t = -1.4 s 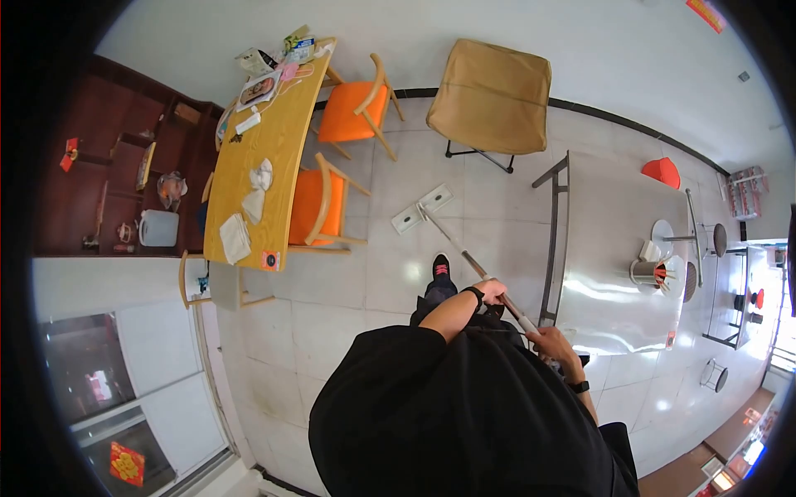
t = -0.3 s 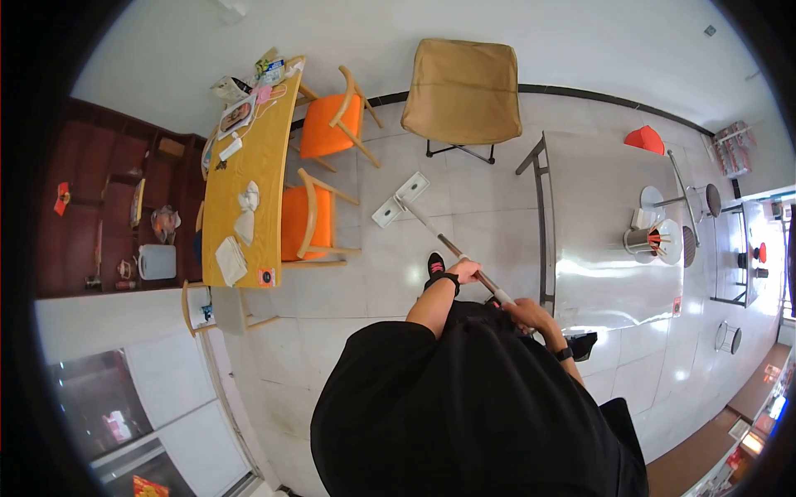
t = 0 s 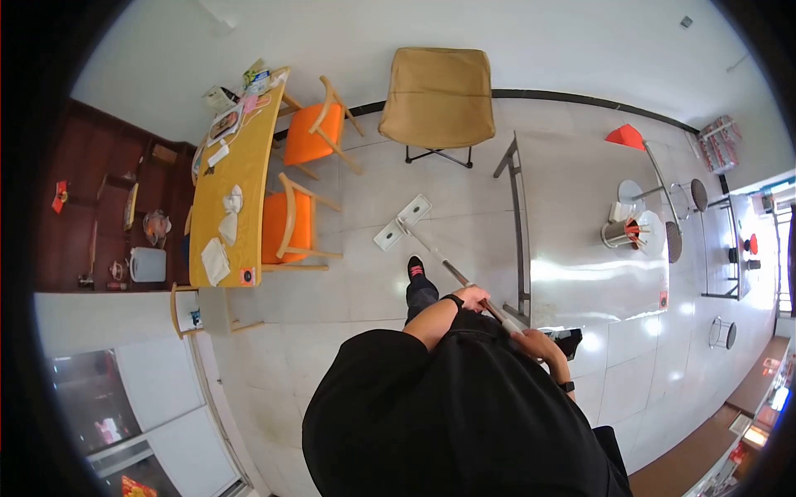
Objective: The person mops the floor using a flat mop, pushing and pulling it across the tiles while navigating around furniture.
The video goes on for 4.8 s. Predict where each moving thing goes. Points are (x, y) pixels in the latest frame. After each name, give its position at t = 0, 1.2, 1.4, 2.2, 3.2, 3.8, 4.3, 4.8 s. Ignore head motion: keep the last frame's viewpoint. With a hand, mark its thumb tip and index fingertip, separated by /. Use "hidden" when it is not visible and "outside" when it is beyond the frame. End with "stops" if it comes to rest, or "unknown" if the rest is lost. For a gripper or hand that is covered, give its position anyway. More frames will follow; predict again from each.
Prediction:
flat mop with long handle: (445, 263) (406, 196) (394, 178) (446, 222) (507, 263) (480, 235) (468, 228) (436, 196)
left hand: (488, 300)/(487, 301) (440, 229)/(440, 231) (422, 207)/(422, 211) (466, 250)/(468, 255) (527, 295)/(528, 297) (501, 274)/(500, 278) (500, 273)/(498, 277) (454, 226)/(455, 232)
right hand: (515, 334)/(524, 346) (460, 256)/(466, 264) (437, 229)/(443, 237) (501, 278)/(500, 288) (563, 341)/(564, 345) (538, 315)/(537, 318) (529, 309)/(528, 311) (475, 259)/(479, 264)

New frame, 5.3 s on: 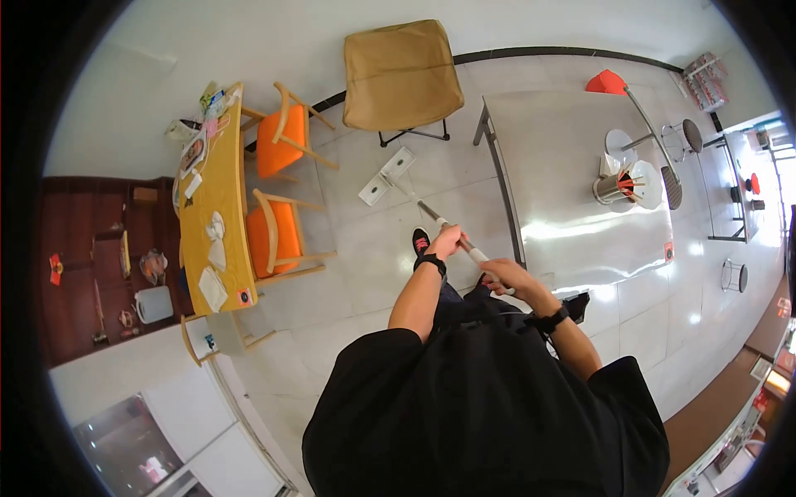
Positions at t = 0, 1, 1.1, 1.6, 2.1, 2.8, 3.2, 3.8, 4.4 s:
flat mop with long handle: (424, 207) (504, 251) (496, 240) (483, 230) (467, 212) (429, 193) (446, 247) (466, 289) (451, 274)
left hand: (459, 227)/(462, 232) (536, 282)/(537, 283) (527, 269)/(528, 271) (524, 274)/(525, 274) (506, 251)/(502, 252) (459, 218)/(461, 224) (488, 264)/(491, 269) (522, 294)/(526, 296) (521, 280)/(524, 279)
right hand: (484, 266)/(485, 273) (567, 346)/(569, 344) (563, 331)/(563, 329) (551, 329)/(550, 322) (529, 301)/(527, 294) (475, 268)/(478, 268) (514, 317)/(519, 319) (558, 354)/(560, 348) (548, 330)/(546, 318)

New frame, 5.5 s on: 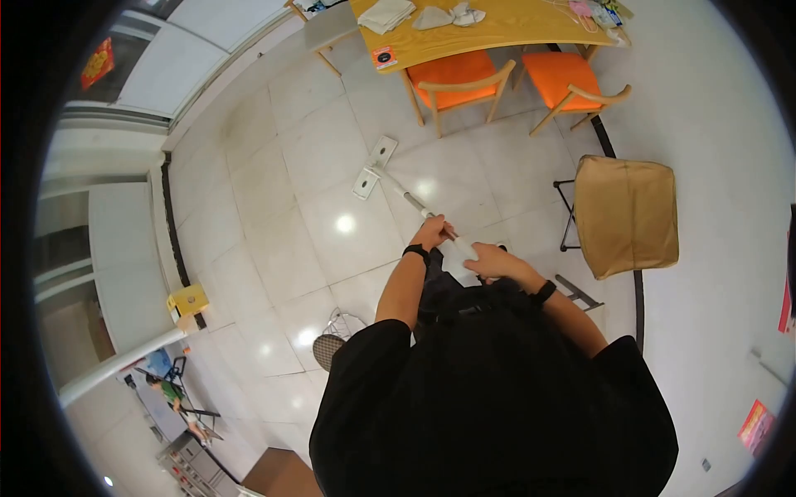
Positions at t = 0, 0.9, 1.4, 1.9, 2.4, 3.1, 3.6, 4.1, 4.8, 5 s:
flat mop with long handle: (412, 200) (476, 222) (419, 205) (400, 219) (379, 234) (319, 129) (306, 110) (312, 157) (336, 203) (322, 187)
left hand: (445, 215)/(447, 220) (518, 249)/(518, 248) (462, 247)/(462, 247) (431, 247)/(434, 247) (406, 269)/(406, 273) (338, 175)/(342, 172) (324, 156)/(330, 157) (338, 171)/(345, 179) (373, 237)/(374, 238) (358, 228)/(360, 228)
right hand: (469, 264)/(474, 260) (550, 303)/(559, 299) (470, 293)/(480, 289) (432, 308)/(456, 295) (389, 335)/(404, 340) (317, 188)/(325, 203) (297, 151)/(298, 162) (300, 216)/(301, 231) (326, 297)/(331, 304) (312, 277)/(317, 282)

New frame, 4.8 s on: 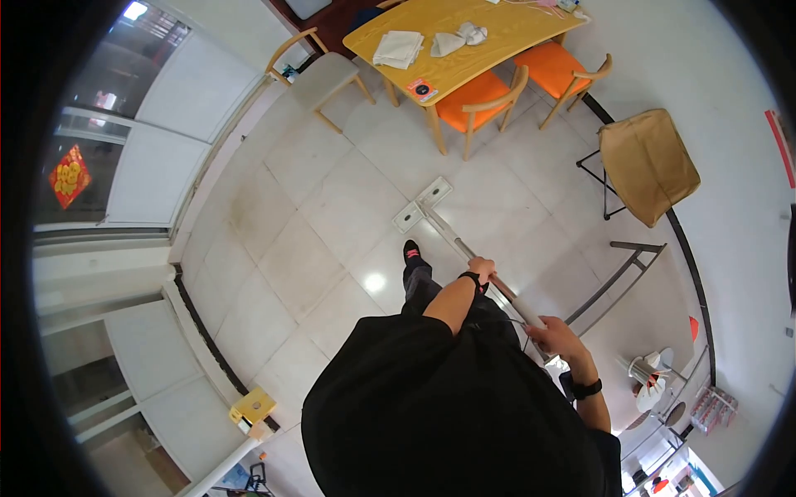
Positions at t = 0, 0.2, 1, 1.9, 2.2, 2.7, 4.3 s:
flat mop with long handle: (460, 245) (429, 235) (287, 199) (461, 199) (446, 192) (387, 171) (407, 179)
left hand: (490, 268)/(489, 269) (464, 267)/(465, 266) (323, 208)/(325, 210) (503, 236)/(501, 232) (486, 219)/(483, 222) (426, 210)/(427, 204) (462, 200)/(461, 199)
right hand: (529, 330)/(534, 335) (501, 320)/(504, 324) (320, 222)/(333, 225) (558, 245)/(570, 251) (531, 239)/(545, 248) (459, 206)/(476, 214) (502, 199)/(512, 206)

